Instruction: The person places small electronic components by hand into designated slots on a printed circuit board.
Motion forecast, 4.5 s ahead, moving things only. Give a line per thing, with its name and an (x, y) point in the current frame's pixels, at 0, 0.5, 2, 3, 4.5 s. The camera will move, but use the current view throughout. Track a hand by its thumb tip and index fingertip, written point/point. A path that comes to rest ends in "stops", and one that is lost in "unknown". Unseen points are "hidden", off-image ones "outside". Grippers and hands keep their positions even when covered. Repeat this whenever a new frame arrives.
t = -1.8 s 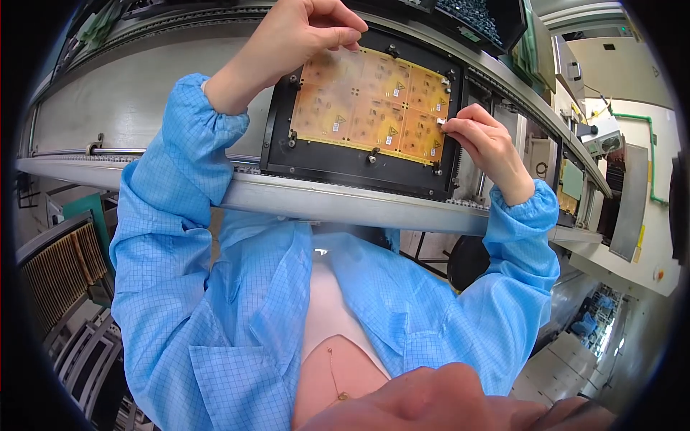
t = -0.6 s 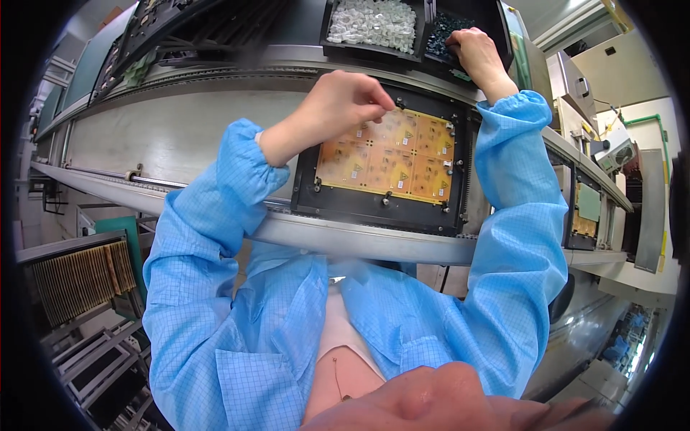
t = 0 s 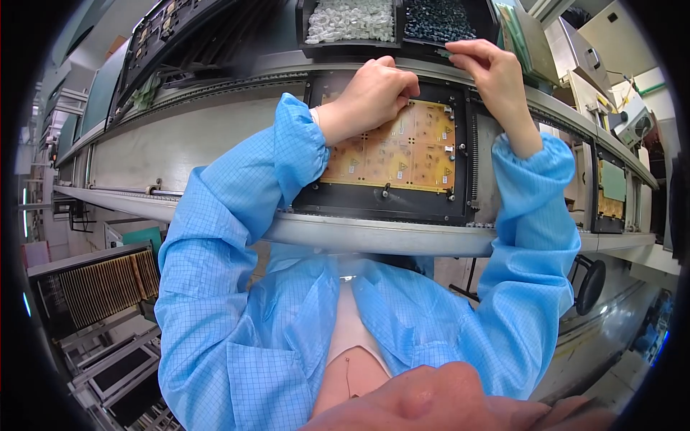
small white connector: (411, 101) (412, 100) (434, 110) stops
small white connector: hidden hidden hidden (365, 81) (425, 128)
small dark capacitor: (446, 51) (454, 92) (438, 120) stops
small dark capacitor: hidden hidden hidden (458, 46) (457, 84)
left hand: (404, 98)/(411, 93) (406, 99)/(409, 96) (379, 16)/(380, 19) (367, 81)/(372, 75) (417, 126)/(421, 122)
right hand: (458, 56)/(451, 45) (461, 100)/(456, 88) (446, 125)/(443, 105) (458, 55)/(458, 40) (467, 92)/(456, 79)

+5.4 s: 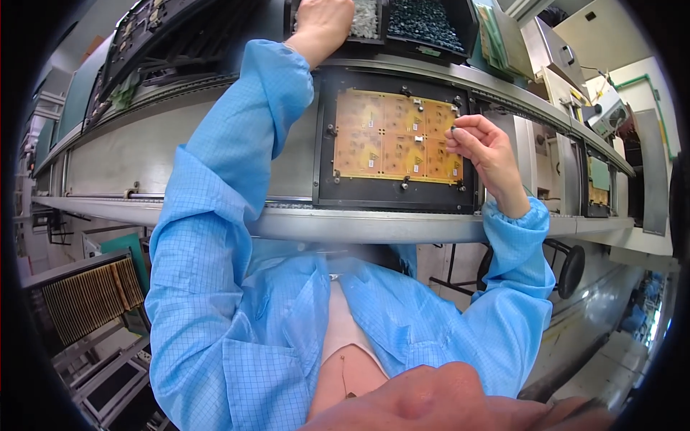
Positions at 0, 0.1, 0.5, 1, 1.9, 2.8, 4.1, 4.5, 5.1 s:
small white connector: hidden hidden hidden hidden (363, 95) (396, 97) (403, 94) (401, 101) (401, 101)
small dark capacitor: (453, 127) (446, 127) (432, 138) (445, 166) (444, 147) stops
small dark capacitor: hidden hidden hidden hidden hidden hidden hidden (446, 93) (436, 104)
left hand: (347, 12)/(346, 12) (347, 14)/(347, 15) (359, 15)/(354, 16) (412, 25)/(404, 20) (373, 101)/(378, 93) (389, 105)/(388, 105) (384, 86)/(390, 87) (383, 67)/(384, 66) (351, 20)/(345, 17)
right hand: (460, 131)/(454, 123) (455, 133)/(449, 125) (441, 145)/(441, 140) (453, 163)/(453, 157) (462, 92)/(460, 84) (427, 16)/(428, 17) unknown

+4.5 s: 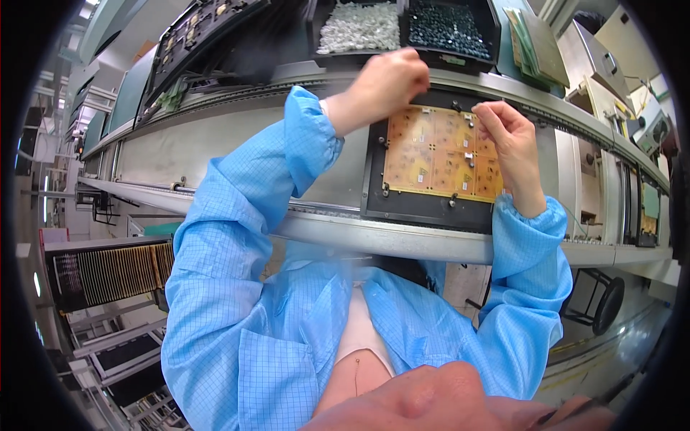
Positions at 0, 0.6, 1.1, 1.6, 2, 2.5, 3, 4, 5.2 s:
black carrier with yellow circuit board: (447, 155) (447, 155) (447, 155) (447, 155) (447, 155) (447, 155) (447, 155) (468, 147) (414, 151)
small white connector: hidden hidden (409, 81) (407, 109) (410, 106) (421, 118) hidden hidden (404, 120)
small dark capacitor: (475, 109) (457, 116) (444, 121) (440, 126) (443, 125) (462, 125) (518, 173) (509, 163) (387, 128)
left hand: (417, 83)/(418, 82) (387, 36)/(382, 34) (401, 80)/(406, 74) (402, 113)/(406, 105) (403, 110)/(407, 103) (415, 119)/(421, 113) (418, 154)/(423, 152) (404, 176)/(418, 173) (395, 122)/(402, 119)
right hand: (480, 108)/(472, 108) (477, 124)/(467, 113) (468, 127)/(464, 120) (469, 127)/(469, 123) (472, 123)/(478, 121) (495, 130)/(496, 127) (532, 181)/(534, 177) (525, 172)/(525, 168) (444, 132)/(439, 126)

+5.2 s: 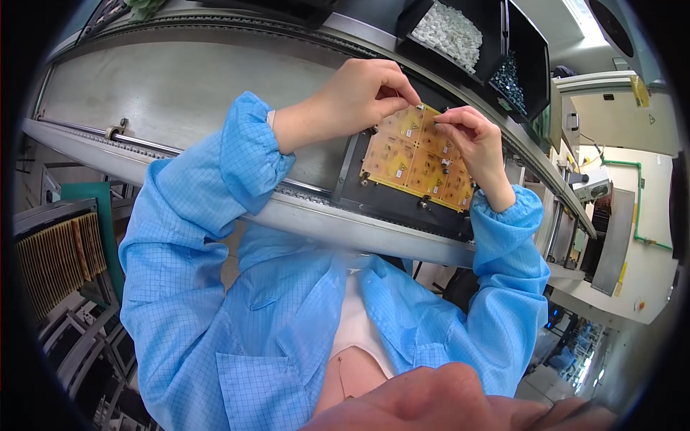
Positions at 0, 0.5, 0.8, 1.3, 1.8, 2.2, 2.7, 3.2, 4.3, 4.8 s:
small white connector: (415, 105) (406, 88) (406, 81) (416, 88) (430, 111) (413, 120) (412, 120) (419, 124) (430, 149) (430, 149)
small dark capacitor: (434, 122) (422, 115) (425, 116) (454, 110) stops
small dark capacitor: hidden hidden hidden hidden hidden (473, 84) (463, 96) (463, 98) (431, 154) (431, 157)
left hand: (405, 103)/(412, 102) (404, 90)/(411, 84) (404, 82)/(412, 77) (395, 91)/(401, 87) (402, 110)/(406, 103) (389, 111)/(386, 109) (386, 114)/(383, 107) (394, 118)/(393, 110) (396, 117)/(398, 113) (419, 164)/(418, 157)
right hand: (441, 127)/(437, 119) (438, 121)/(438, 111) (440, 121)/(440, 111) (508, 69)/(508, 59) (498, 54)/(502, 55) (483, 87)/(482, 84) (473, 102)/(465, 98) (474, 107)/(462, 97) (435, 161)/(432, 153) (434, 160)/(428, 156)

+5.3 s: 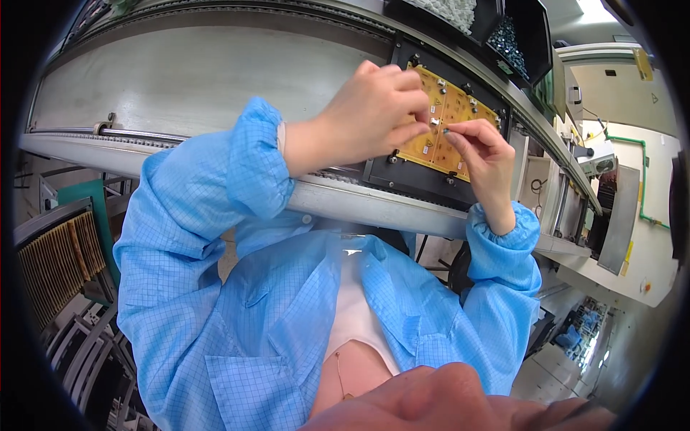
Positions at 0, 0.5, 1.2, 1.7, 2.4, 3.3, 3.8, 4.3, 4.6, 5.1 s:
green cover plate: hidden hidden hidden outside hidden (505, 93) (459, 94) (436, 98) (435, 100) (432, 103)
black carrier with yellow circuit board: (452, 125) (452, 125) (452, 125) (454, 155) (402, 121) (504, 137) stops
small dark capacitor: (445, 130) (441, 133) (431, 125) (431, 125) (431, 125) hidden hidden hidden hidden hidden
left hand: (420, 131)/(414, 123) (412, 108)/(404, 102) (347, 77)/(340, 72) outside unknown
right hand: (448, 138)/(446, 129) (449, 139)/(450, 129) (489, 123)/(492, 113) (520, 157)/(514, 172) (487, 121)/(482, 124) (533, 111)/(521, 96) (521, 105)/(494, 97) (524, 113)/(498, 104) (522, 120)/(495, 112) (519, 127)/(494, 118)

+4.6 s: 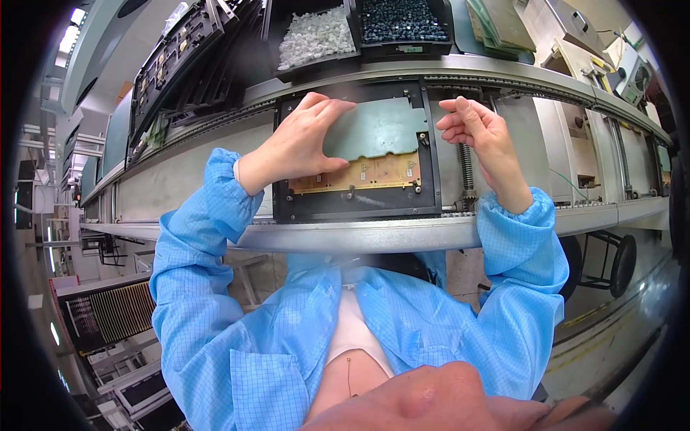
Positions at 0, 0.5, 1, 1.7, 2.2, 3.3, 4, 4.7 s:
green cover plate: (372, 129) (368, 133) (383, 157) (377, 148) (368, 139) (373, 139) (386, 139) (385, 140)
left hand: (339, 161)/(355, 106) (343, 165)/(356, 108) (333, 193)/(341, 131) (315, 190)/(322, 124) (300, 175)/(298, 120) (307, 174)/(300, 124) (311, 165)/(308, 143) (305, 176)/(305, 152)
right hand: (461, 99)/(442, 106) (458, 109)/(439, 114) (467, 159)/(469, 140) (468, 157)/(469, 142) (444, 156)/(452, 146) (452, 143)/(448, 115) (473, 148)/(463, 120) (471, 142)/(461, 114)

